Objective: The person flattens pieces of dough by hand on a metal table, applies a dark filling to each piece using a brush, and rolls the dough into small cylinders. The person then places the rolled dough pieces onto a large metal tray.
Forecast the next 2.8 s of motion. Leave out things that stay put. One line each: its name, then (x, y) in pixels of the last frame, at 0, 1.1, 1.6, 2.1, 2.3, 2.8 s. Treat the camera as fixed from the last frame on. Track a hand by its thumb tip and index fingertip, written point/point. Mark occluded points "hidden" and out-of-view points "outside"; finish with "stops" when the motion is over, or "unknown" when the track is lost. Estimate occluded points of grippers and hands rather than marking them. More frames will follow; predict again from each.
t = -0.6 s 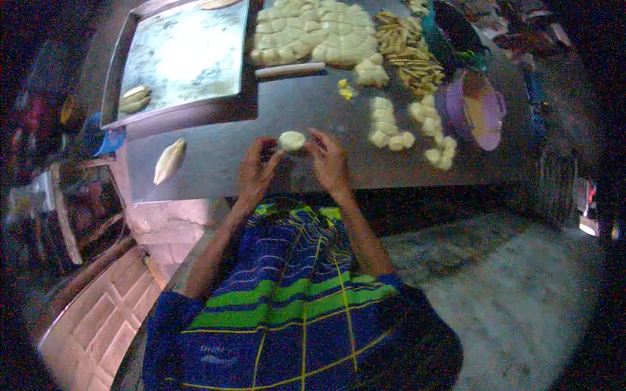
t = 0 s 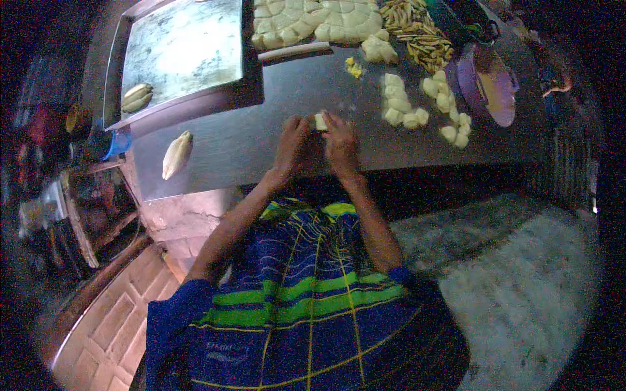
wooden rolling pin: (294, 51) (294, 51) (294, 51) (289, 60) (318, 107) (315, 118)
left hand: (311, 135)/(312, 117) (309, 151)/(298, 119) (327, 160)/(315, 127) (342, 171)/(339, 134) (345, 171)/(341, 134) (302, 102)/(281, 79)
right hand: (328, 136)/(324, 115) (317, 145)/(330, 111) (336, 99)/(334, 83) (311, 67)/(302, 54) (338, 112)/(330, 100) (332, 122)/(323, 109)

